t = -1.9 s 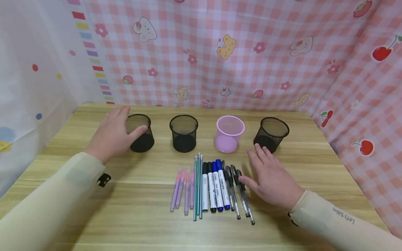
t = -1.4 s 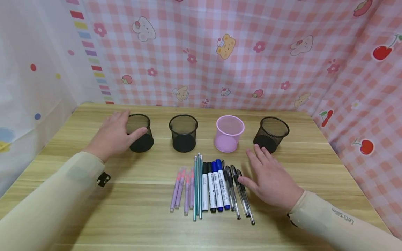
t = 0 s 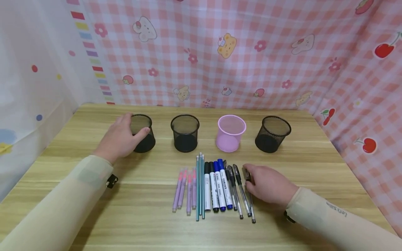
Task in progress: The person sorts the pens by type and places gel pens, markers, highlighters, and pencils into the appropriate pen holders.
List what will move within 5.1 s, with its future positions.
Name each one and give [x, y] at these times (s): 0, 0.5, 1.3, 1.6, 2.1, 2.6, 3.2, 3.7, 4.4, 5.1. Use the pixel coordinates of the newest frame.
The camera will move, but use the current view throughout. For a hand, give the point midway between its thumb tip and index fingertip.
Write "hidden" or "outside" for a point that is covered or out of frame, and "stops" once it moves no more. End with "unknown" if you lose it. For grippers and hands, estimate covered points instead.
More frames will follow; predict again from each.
black-capped clear gel pen: [250, 196] [254, 197] [261, 190] [250, 175] [221, 145] [198, 119] [175, 106] [161, 115] [151, 125] [146, 129]
right hand: [241, 173] [247, 180] [245, 167] [238, 151] [222, 124] [209, 103] [191, 95] [174, 106] [163, 114] [156, 118]

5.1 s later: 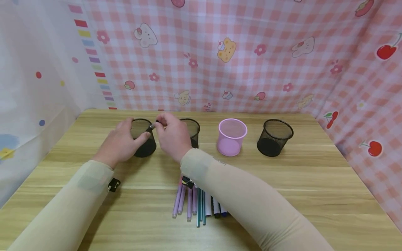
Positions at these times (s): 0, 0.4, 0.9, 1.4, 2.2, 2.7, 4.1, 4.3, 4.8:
right hand: [156, 122] [155, 124] [159, 125] [188, 131] [233, 152] [238, 161] [236, 173] stops

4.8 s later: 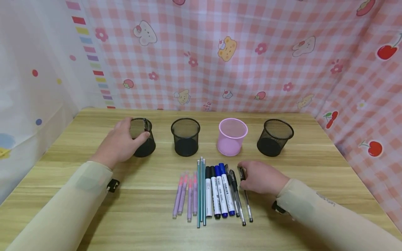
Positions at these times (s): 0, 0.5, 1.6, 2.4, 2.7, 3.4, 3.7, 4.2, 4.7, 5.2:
black-capped clear gel pen: [246, 195] [249, 194] [250, 189] [234, 171] [227, 164] [217, 148] [209, 142] [198, 131] [184, 125] [174, 122]
right hand: [237, 174] [236, 172] [234, 165] [228, 150] [225, 143] [222, 130] [217, 126] [210, 118] [200, 115] [193, 114]

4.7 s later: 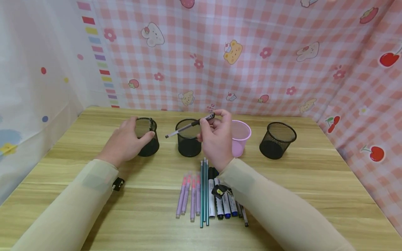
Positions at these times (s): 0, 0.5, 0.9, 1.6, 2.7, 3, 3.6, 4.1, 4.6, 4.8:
black-capped clear gel pen: [190, 125] [180, 123] [174, 122] [158, 124] [150, 131] [151, 129] stops
right hand: [206, 116] [198, 115] [190, 116] [172, 115] [158, 122] [159, 121] [166, 121] [183, 127] [208, 143] [219, 151]

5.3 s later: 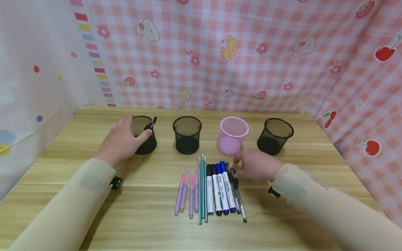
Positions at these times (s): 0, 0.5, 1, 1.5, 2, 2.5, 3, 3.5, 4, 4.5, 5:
black-capped clear gel pen: [239, 195] [239, 194] [252, 191] [254, 186] [245, 175] [235, 165] [229, 158] [213, 150] [200, 136] [186, 121] [170, 117]
right hand: [232, 169] [230, 171] [234, 171] [235, 167] [230, 155] [228, 144] [227, 139] [219, 133] [212, 122] [202, 112] [186, 108]

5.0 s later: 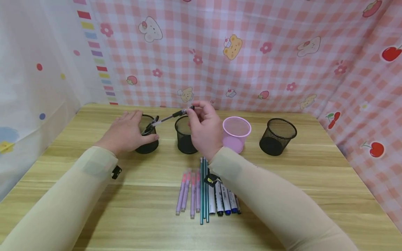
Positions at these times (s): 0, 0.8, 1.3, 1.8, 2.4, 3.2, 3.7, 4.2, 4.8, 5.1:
black-capped clear gel pen: [172, 116] [158, 122] [154, 124] [151, 126] [149, 129] [150, 128] [152, 124] stops
right hand: [188, 108] [174, 112] [168, 114] [162, 114] [153, 120] [154, 118] [183, 124] [230, 152] [227, 168] [226, 169]

